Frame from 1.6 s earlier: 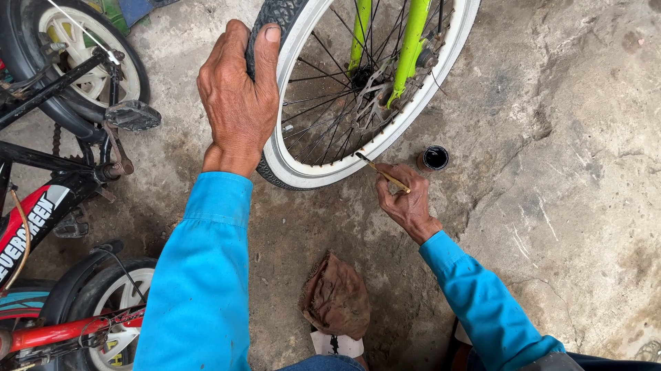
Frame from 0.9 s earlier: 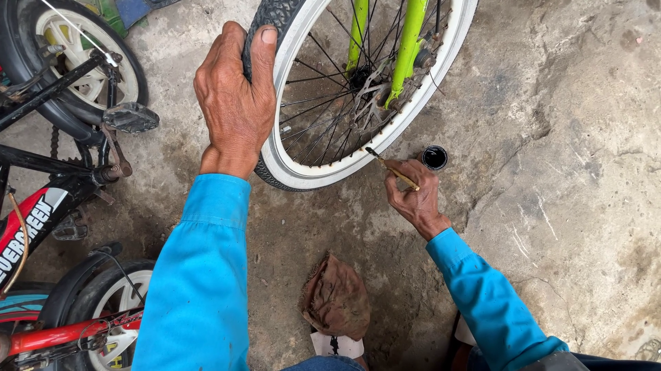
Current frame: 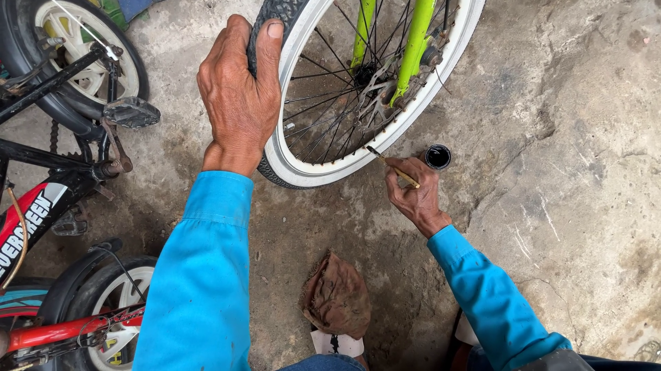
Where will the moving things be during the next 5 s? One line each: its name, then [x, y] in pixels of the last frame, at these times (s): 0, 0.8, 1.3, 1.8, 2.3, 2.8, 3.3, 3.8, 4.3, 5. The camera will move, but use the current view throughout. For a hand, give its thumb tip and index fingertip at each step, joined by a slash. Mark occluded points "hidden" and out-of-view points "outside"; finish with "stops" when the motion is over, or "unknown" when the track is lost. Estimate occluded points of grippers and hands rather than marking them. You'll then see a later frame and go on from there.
thin wooden paintbrush: [395, 168] [364, 146] [336, 109] [327, 66] [313, 60] [312, 52] [375, 90] [412, 83] [407, 91] [437, 21]
green bicycle's white-rimmed front wheel: [365, 72] [325, 43] outside outside outside outside outside [317, 116] [350, 119] [383, 70]
left hand: [281, 23]/[269, 45] outside/[210, 23] outside outside outside outside outside [249, 99]/[227, 87] [294, 204]/[275, 178] [316, 96]/[290, 84]
right hand: [394, 165]/[389, 156] [360, 148]/[354, 136] [341, 112]/[335, 103] [319, 71]/[317, 60] [309, 62]/[305, 52] [302, 49]/[302, 45] [380, 78]/[372, 94] [399, 87]/[398, 92] [389, 92]/[402, 81] [413, 25]/[425, 30]

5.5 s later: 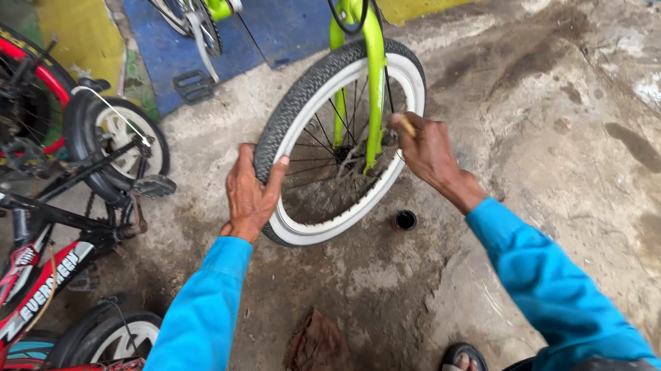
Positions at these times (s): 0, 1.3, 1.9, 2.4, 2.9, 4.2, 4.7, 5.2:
thin wooden paintbrush: [406, 125] [418, 217] [423, 221] [430, 223] [438, 226] [406, 264] [357, 283] [345, 270]
green bicycle's white-rimmed front wheel: [343, 147] [331, 154] [338, 156] [346, 159] [355, 161] [365, 171] [365, 172] [364, 176]
left hand: [285, 159]/[264, 155] [270, 159]/[249, 162] [276, 159]/[255, 161] [286, 161]/[264, 164] [295, 164]/[271, 165] [307, 172]/[284, 171] [304, 175]/[283, 176] [297, 183]/[278, 188]
right hand: [397, 123]/[393, 132] [404, 220]/[409, 219] [406, 222]/[410, 220] [413, 223]/[418, 220] [422, 226]/[423, 222] [402, 270]/[397, 259] [345, 289]/[351, 261] [329, 275]/[340, 245]

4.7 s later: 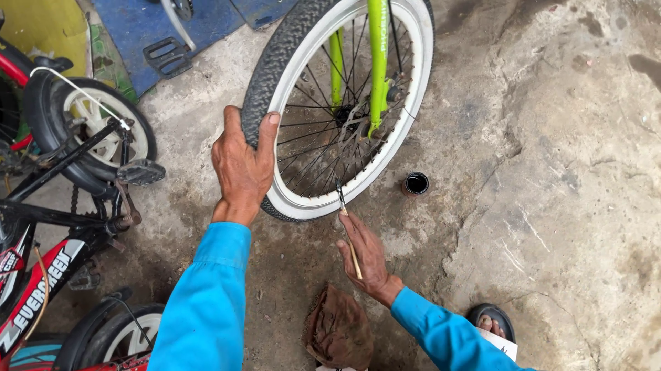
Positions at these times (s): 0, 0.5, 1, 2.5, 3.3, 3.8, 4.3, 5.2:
thin wooden paintbrush: [348, 232] [334, 220] [337, 225] [346, 236] [346, 238] [346, 237] [348, 232] [354, 225]
left hand: [274, 117]/[253, 122] [268, 127]/[248, 136] [269, 128]/[250, 136] [266, 129]/[246, 137] [266, 128]/[245, 135] [268, 127]/[249, 134] [270, 123]/[249, 130] [273, 120]/[251, 127]
right hand: [336, 240]/[340, 211] [318, 227]/[326, 195] [323, 227]/[330, 197] [336, 236]/[337, 211] [338, 235]/[333, 217] [340, 236]/[333, 221] [343, 231]/[334, 218] [347, 222]/[340, 210]

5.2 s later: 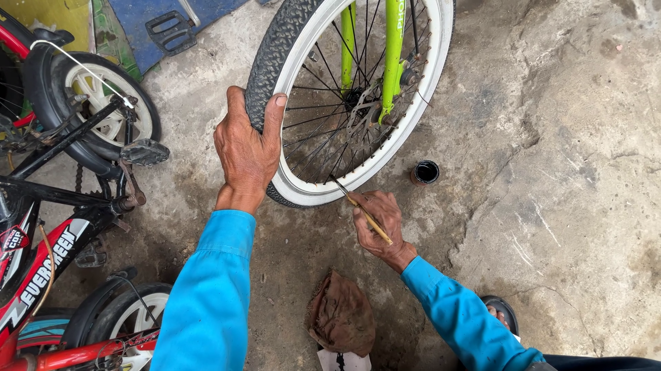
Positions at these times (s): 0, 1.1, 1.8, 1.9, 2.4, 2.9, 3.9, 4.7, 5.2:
thin wooden paintbrush: [362, 210] [360, 205] [354, 176] [353, 178] [359, 174] [355, 172] [341, 180] [389, 195] [388, 179]
left hand: [282, 99]/[258, 106] [284, 94]/[261, 101] [285, 95]/[260, 100] [286, 94]/[261, 99] [289, 94]/[258, 90] [291, 94]/[258, 87] [290, 98]/[257, 88] [268, 99]/[246, 105] [263, 101]/[246, 110]
right hand: [354, 207]/[348, 194] [353, 201]/[348, 186] [345, 173]/[346, 157] [342, 171]/[342, 158] [348, 162]/[344, 156] [343, 162]/[352, 146] [328, 167]/[337, 148] [383, 190]/[386, 180] [383, 170]/[382, 156]

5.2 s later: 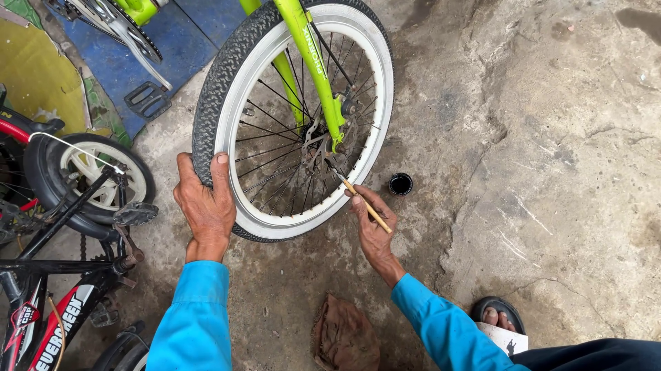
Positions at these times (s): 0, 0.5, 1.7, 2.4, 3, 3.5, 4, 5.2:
thin wooden paintbrush: [360, 200] [349, 202] [363, 198] [353, 204] [347, 204] [353, 212] [370, 202] [346, 210]
green bicycle's white-rimmed front wheel: [299, 124] [297, 122] [299, 128] [297, 125] [290, 133] [287, 134] [282, 140] [289, 139]
left hand: [222, 154]/[210, 163] [222, 153]/[209, 161] [235, 151]/[216, 159] [245, 151]/[219, 150] [250, 148]/[225, 148] [252, 147]/[226, 139] [247, 148]/[224, 138] [264, 153]/[243, 156]
right hand: [353, 192]/[352, 178] [338, 189]/[341, 169] [352, 189]/[353, 174] [344, 194]/[351, 175] [337, 198]/[349, 174] [330, 257]/[350, 201] [365, 241]/[374, 206] [349, 229]/[346, 225]

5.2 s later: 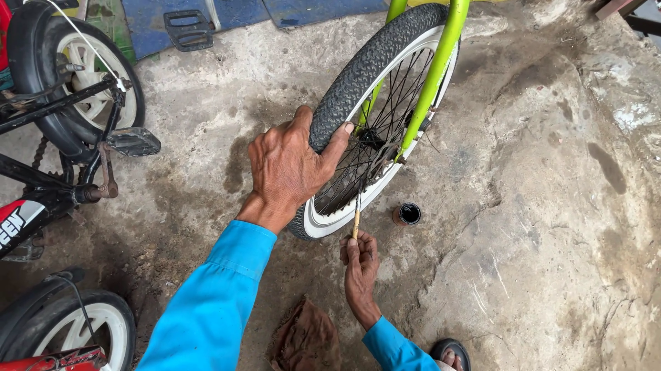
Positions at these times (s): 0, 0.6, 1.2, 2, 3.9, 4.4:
thin wooden paintbrush: [357, 216] [357, 207] [357, 209] [378, 215] hidden hidden
left hand: [344, 132]/[312, 125] [345, 131]/[312, 126] [341, 131]/[308, 128] [316, 121]/[286, 118] [310, 124]/[278, 121] [309, 125]/[278, 127]
right hand: [355, 236]/[350, 231] [352, 213]/[350, 210] [350, 217]/[348, 214] [386, 237]/[389, 225] unknown

